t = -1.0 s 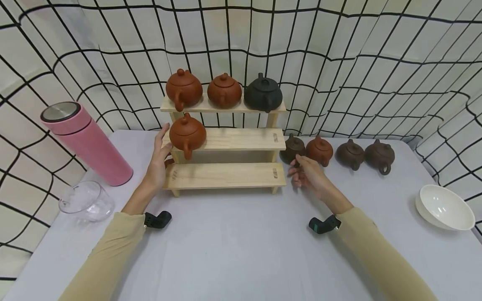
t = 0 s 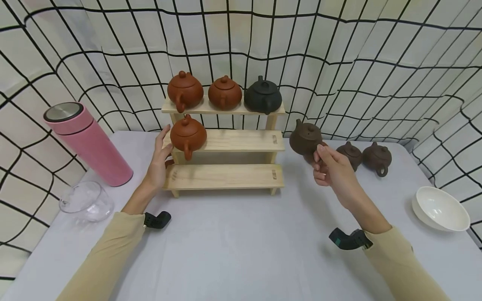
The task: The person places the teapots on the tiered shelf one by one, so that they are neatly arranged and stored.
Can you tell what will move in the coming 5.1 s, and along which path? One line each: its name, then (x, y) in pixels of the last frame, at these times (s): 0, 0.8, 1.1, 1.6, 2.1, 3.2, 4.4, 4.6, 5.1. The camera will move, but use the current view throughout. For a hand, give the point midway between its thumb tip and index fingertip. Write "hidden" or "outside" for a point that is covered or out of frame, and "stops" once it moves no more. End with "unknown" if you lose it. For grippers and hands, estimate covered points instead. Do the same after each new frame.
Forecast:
dark brown clay teapot: (305, 139) (246, 139) (234, 137) (231, 134) (226, 134) stops
right hand: (304, 155) (252, 154) (239, 150) (231, 147) (217, 152) (213, 154) (264, 139) (294, 140) (320, 158)

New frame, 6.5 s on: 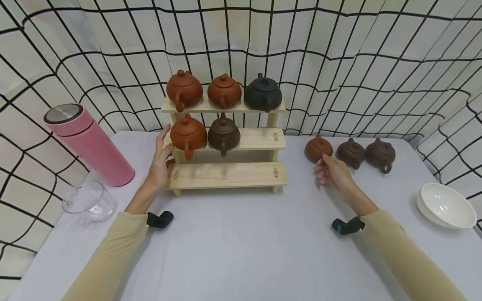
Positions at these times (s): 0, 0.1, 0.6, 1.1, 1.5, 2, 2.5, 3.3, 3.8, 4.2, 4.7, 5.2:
red clay teapot: (319, 150) (319, 150) (320, 138) (284, 138) (266, 135) stops
right hand: (310, 160) (311, 160) (314, 153) (286, 156) (267, 151) (260, 149) (254, 148) (316, 147) (353, 160) (349, 164) (337, 165) (334, 162)

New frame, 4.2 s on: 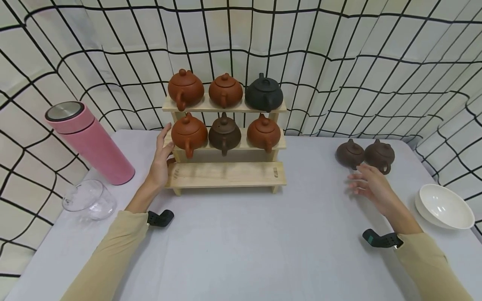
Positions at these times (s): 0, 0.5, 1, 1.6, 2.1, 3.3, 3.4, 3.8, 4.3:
dark brown clay teapot: (350, 154) (348, 155) (348, 154) (347, 154) (341, 144) (225, 180) (220, 183) (212, 176) (209, 173)
right hand: (349, 165) (337, 165) (334, 162) (335, 163) (332, 157) (237, 200) (231, 202) (215, 193) (207, 190)

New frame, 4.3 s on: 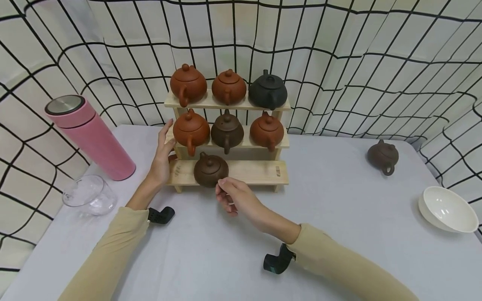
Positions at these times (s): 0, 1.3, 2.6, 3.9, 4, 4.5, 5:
dark brown clay teapot: (383, 156) (383, 156) (383, 156) (384, 157) (383, 157) (367, 133) (320, 128)
right hand: (209, 188) (210, 188) (381, 164) (358, 158) (359, 158) (344, 150) (314, 162)

